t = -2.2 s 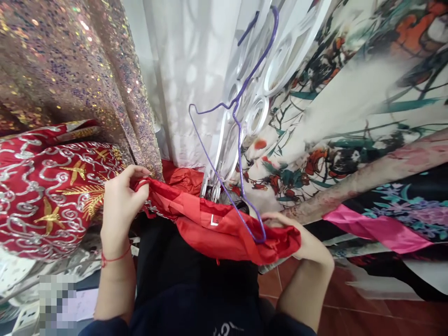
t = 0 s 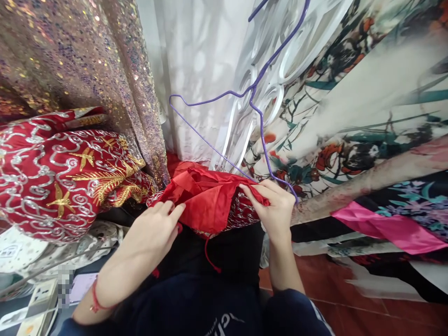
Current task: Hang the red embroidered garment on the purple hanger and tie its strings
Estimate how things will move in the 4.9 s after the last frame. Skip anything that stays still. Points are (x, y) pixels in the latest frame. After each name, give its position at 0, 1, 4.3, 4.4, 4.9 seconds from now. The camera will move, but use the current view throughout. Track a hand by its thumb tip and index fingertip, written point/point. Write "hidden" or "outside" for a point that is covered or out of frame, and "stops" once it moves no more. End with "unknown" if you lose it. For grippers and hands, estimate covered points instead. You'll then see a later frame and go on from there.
red embroidered skirt with strings: (209, 201) (213, 210) outside outside outside
left hand: (175, 224)/(187, 213) (208, 216)/(210, 211) outside outside unknown
right hand: (244, 187)/(246, 196) (236, 200)/(243, 205) outside outside (76, 182)/(61, 166)

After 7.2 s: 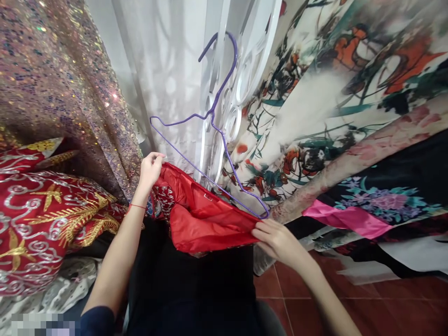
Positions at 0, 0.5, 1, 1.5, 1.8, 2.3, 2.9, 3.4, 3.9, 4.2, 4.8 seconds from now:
red embroidered skirt with strings: (204, 217) (207, 216) (211, 222) (212, 216) (210, 217) (196, 215) (195, 209) (198, 204) (198, 201) (203, 198) (201, 197)
purple wire hanger: (210, 118) (210, 118) (212, 119) (212, 120) (211, 121) (213, 123) (219, 121) (218, 120) (220, 122) stops
left hand: (159, 157)/(164, 158) (177, 151)/(179, 151) (181, 165)/(177, 165) (177, 176)/(170, 179) (175, 183)/(170, 187) (166, 180)/(162, 175) (134, 171)/(134, 171) (123, 148)/(123, 147) (130, 139)/(122, 140) (159, 146)/(141, 139) (148, 153)/(146, 147)
right hand: (254, 235)/(255, 241) (275, 224)/(264, 220) (283, 227)/(273, 222) (284, 199)/(273, 197) (268, 176)/(258, 175) (234, 169)/(233, 158) (246, 165)/(243, 160) (246, 164)/(245, 163) (247, 164)/(246, 161) (253, 163)/(253, 163) (264, 161)/(257, 163)

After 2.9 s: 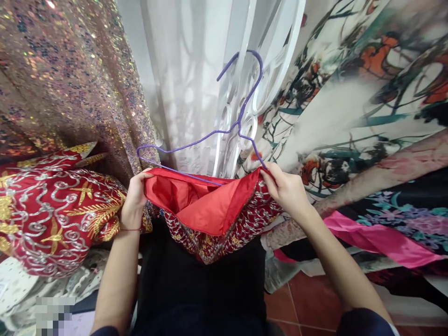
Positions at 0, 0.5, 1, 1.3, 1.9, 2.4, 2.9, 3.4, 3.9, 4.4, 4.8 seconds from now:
red embroidered skirt with strings: (209, 213) (211, 208) (211, 205) (217, 202) (214, 201) (217, 199) (215, 203) (200, 206) (196, 207) (202, 200) (209, 201)
left hand: (154, 173)/(154, 173) (146, 152)/(146, 151) (153, 144)/(147, 145) (178, 151)/(164, 144) (168, 157)/(166, 152) (147, 140)/(138, 165) unknown
right hand: (262, 173)/(259, 168) (262, 171)/(260, 170) (263, 172)/(262, 168) (269, 171)/(270, 170) (281, 170)/(274, 171) (298, 174)/(292, 172) (229, 188)/(225, 176) (179, 160)/(165, 161) (166, 111)/(170, 119) (177, 209)/(176, 213) (179, 206)/(180, 209)

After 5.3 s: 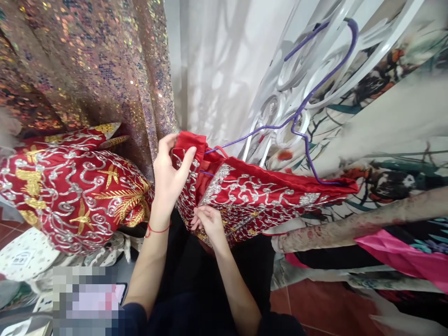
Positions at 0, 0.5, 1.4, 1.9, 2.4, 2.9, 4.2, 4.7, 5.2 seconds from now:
red embroidered skirt with strings: (245, 198) (246, 194) (243, 194) (235, 192) (246, 194) (256, 199) (256, 193) (253, 193) (252, 191)
left hand: (191, 149)/(181, 139) (194, 215)/(194, 215) (197, 208)/(199, 209) (186, 181)/(184, 180) (190, 129)/(185, 142) (199, 130)/(198, 139) (193, 149)/(190, 151) (193, 187)/(185, 186) (200, 195)/(199, 202)
right hand: (194, 204)/(196, 214) (194, 206)/(196, 213) (203, 170)/(200, 176) (254, 192)/(246, 192) (341, 191)/(331, 200) (360, 174)/(345, 188) (211, 181)/(206, 183) (204, 188)/(201, 194) (201, 186)/(198, 191)

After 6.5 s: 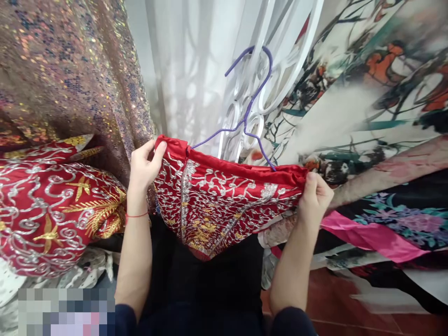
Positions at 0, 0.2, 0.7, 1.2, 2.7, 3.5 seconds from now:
left hand: (165, 141)/(160, 157) (183, 136)/(161, 153) (167, 175)/(155, 171) (179, 204)/(178, 202) (193, 213)/(193, 207) (183, 205)/(179, 197)
right hand: (311, 174)/(306, 191) (317, 167)/(305, 188) (293, 185)/(300, 177) (189, 207)/(191, 195) (195, 213)/(194, 217) (197, 218)/(189, 216)

